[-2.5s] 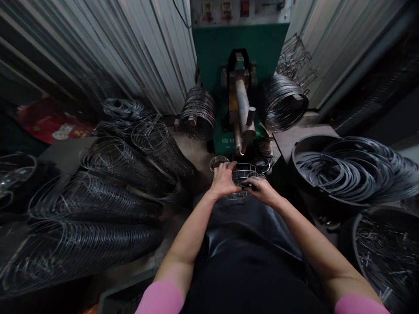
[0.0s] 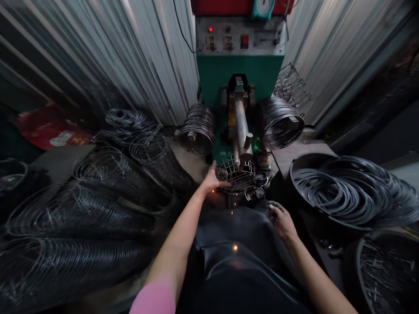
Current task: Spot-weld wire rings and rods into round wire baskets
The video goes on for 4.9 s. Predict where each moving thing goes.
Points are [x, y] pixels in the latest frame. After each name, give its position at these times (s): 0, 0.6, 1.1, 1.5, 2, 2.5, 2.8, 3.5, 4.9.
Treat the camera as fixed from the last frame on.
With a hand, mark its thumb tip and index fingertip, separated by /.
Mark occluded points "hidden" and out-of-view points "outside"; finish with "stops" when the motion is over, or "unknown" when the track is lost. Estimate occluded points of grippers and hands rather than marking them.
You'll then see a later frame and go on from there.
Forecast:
round wire basket: hidden [235, 191] [241, 197] [239, 193] [236, 184] [233, 180] [236, 177] hidden [239, 195]
right hand: [269, 206]/[268, 205] [251, 209]/[250, 203] [246, 206]/[240, 201] [244, 201]/[237, 198] [241, 186]/[236, 185] [242, 180]/[240, 174] [254, 196]/[252, 196] [267, 202]/[267, 200] [243, 203]/[236, 196]

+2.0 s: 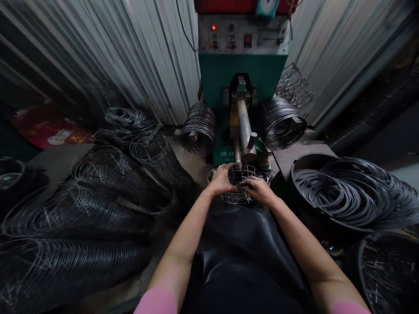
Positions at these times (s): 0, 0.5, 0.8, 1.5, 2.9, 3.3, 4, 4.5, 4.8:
round wire basket: [238, 185] [235, 181] [238, 178] hidden [241, 196] [241, 190] [237, 182] [238, 178] [239, 178]
right hand: [243, 187]/[238, 186] [244, 181]/[242, 175] [256, 198]/[254, 197] [270, 204]/[268, 201] [245, 204]/[238, 198] [244, 196]/[237, 195] [244, 181]/[238, 179] [265, 209]/[263, 207] [269, 218]/[266, 217]

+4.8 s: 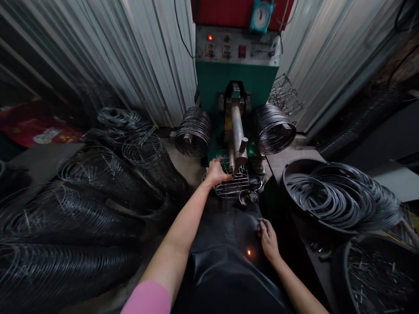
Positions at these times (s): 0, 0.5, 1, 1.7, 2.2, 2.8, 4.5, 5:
round wire basket: [232, 181] [234, 189] [233, 189] [234, 186] [225, 193] [149, 221] hidden hidden
round wire basket frame: hidden hidden hidden hidden hidden hidden [220, 241] [234, 250]
left hand: [232, 178]/[223, 160] [234, 193]/[226, 170] [233, 187]/[224, 168] [222, 162]/[219, 163] [212, 205]/[215, 204] [132, 213]/[139, 210] [196, 224]/[200, 211] [222, 240]/[212, 217]

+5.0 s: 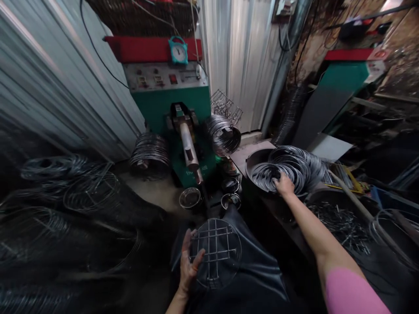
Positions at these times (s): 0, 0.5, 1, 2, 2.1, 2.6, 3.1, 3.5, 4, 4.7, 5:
round wire basket frame: [215, 252] [216, 245] [212, 246] [211, 242] [211, 243] [209, 249] [208, 248] [208, 245] [212, 242] stops
large wire rings: hidden hidden hidden [244, 164] [243, 161] [251, 151] [222, 197] [186, 256] [212, 243] stops
left hand: [200, 248]/[188, 230] [200, 245]/[189, 235] [194, 243]/[185, 231] [183, 241]/[183, 231] [184, 241]/[184, 232] [197, 267]/[185, 235] [196, 254]/[187, 235] [199, 257]/[187, 236] [183, 247]/[185, 240] [191, 245]/[192, 234] [189, 255]/[190, 238]
right hand: [273, 178]/[279, 172] [293, 171]/[294, 169] [288, 165]/[286, 165] [233, 152]/[234, 155] [236, 153]/[237, 155] [252, 134]/[253, 134] unknown

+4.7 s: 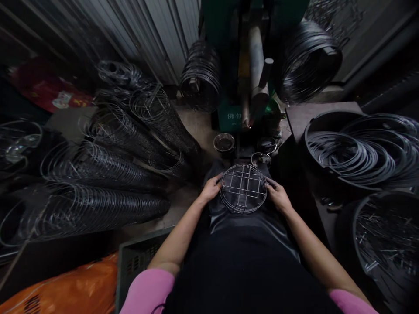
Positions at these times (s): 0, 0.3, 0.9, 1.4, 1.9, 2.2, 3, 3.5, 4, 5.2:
left hand: [226, 183]/[228, 175] [222, 189]/[225, 178] [231, 209]/[222, 176] [224, 208]/[222, 178] [225, 183]/[225, 176] [226, 184]/[226, 175] [223, 194]/[226, 175] [231, 210]/[223, 174] [217, 167]/[214, 147] unknown

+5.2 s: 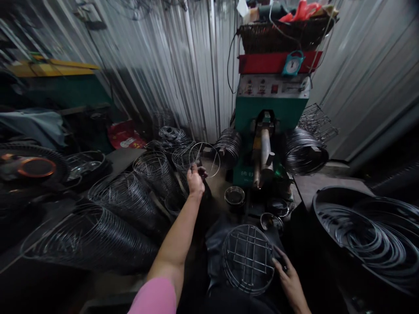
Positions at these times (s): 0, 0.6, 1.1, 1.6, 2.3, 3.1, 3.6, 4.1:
round wire basket frame: [249, 258] [249, 254] [248, 254] [248, 254] [247, 255] [248, 255] [243, 249] [253, 219]
single wire ring: hidden [250, 227] [248, 253] [248, 254] [247, 255] [248, 256] hidden hidden
right hand: [275, 258]/[274, 248] [272, 240]/[270, 234] [273, 257]/[270, 244] [271, 261]/[270, 249] [269, 263]/[269, 250] [284, 247]/[280, 244] [281, 258]/[279, 256] [262, 231]/[264, 222]

